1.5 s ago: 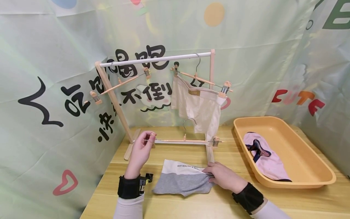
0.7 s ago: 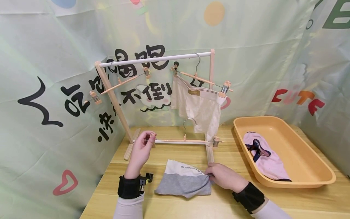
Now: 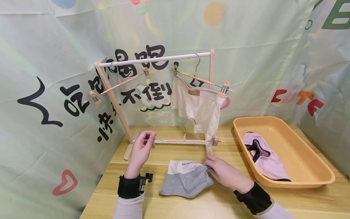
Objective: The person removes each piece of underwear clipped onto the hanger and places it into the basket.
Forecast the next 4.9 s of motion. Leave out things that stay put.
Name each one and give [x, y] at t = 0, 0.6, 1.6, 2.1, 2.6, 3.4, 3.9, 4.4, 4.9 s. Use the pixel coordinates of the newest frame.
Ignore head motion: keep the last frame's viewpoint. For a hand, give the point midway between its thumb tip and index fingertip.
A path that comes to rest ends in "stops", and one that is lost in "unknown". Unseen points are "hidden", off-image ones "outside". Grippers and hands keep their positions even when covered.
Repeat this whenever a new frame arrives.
grey underwear with white waistband: [186, 179] [194, 175] [216, 162] [239, 151] [267, 137] [283, 132] [279, 138] [271, 145] [267, 151]
right hand: [208, 171] [208, 165] [232, 153] [260, 140] [290, 128] [308, 125] [305, 132] [293, 139] [284, 149]

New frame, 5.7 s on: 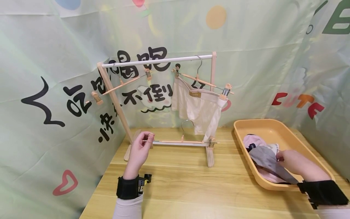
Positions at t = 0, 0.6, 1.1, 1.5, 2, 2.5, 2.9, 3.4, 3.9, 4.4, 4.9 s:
grey underwear with white waistband: [266, 159] [266, 159] [265, 160] [264, 159] [275, 160] stops
empty wooden clip hanger: [182, 142] [182, 142] [181, 143] [180, 141] [178, 140] [176, 137] [172, 132] [166, 126] [160, 119] [154, 115] [147, 107]
left hand: [156, 136] [156, 136] [153, 137] [150, 136] [148, 136] [146, 135] [141, 133] [135, 132] [130, 129] [125, 126] [119, 121]
right hand: [282, 164] [282, 169] [281, 169] [280, 168] [280, 163] [273, 159] [264, 151] [251, 149] [246, 151] [241, 153] [239, 154]

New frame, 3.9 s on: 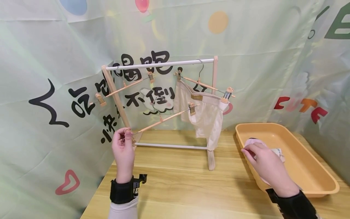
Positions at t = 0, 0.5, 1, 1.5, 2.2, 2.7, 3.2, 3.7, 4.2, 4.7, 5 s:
empty wooden clip hanger: [162, 121] [156, 117] [149, 109] [146, 100] [145, 90] [146, 87] [146, 86] stops
left hand: [131, 130] [127, 127] [122, 122] [120, 114] [121, 102] [123, 98] [124, 96] [125, 93] [128, 89] stops
right hand: [247, 154] [242, 156] [240, 157] [238, 158] [237, 159] [237, 159] [236, 160] stops

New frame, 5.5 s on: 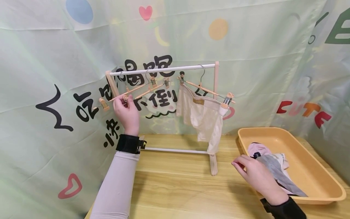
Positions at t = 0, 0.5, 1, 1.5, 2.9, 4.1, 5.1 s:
left hand: [131, 96] [132, 98] [132, 99] [129, 102] [132, 122] [147, 135] [160, 139]

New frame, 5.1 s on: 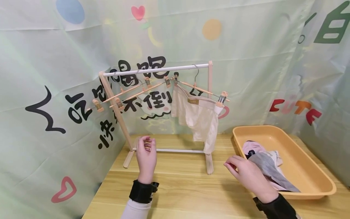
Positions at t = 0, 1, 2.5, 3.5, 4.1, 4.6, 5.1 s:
cream underwear: [195, 116] [195, 116] [195, 116] [195, 116] [192, 116] [189, 116] [184, 116]
left hand: [155, 140] [176, 128] [223, 107] [230, 98] [226, 98] [221, 100] [215, 99]

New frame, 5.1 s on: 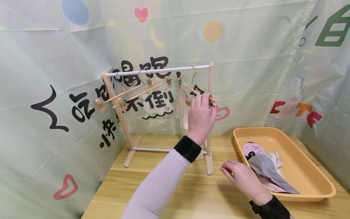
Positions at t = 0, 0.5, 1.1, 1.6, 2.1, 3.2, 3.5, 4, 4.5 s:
wooden clip hanger with cream underwear: [193, 91] [192, 91] [189, 91] [186, 91] [183, 91] [181, 89] [181, 88] [184, 90] [182, 97]
cream underwear: [185, 116] [182, 111] [197, 145] [194, 145] [190, 138] [186, 130] stops
left hand: [216, 99] [211, 100] [206, 99] [202, 99] [195, 99] [186, 99] [185, 99] [184, 102] [179, 109]

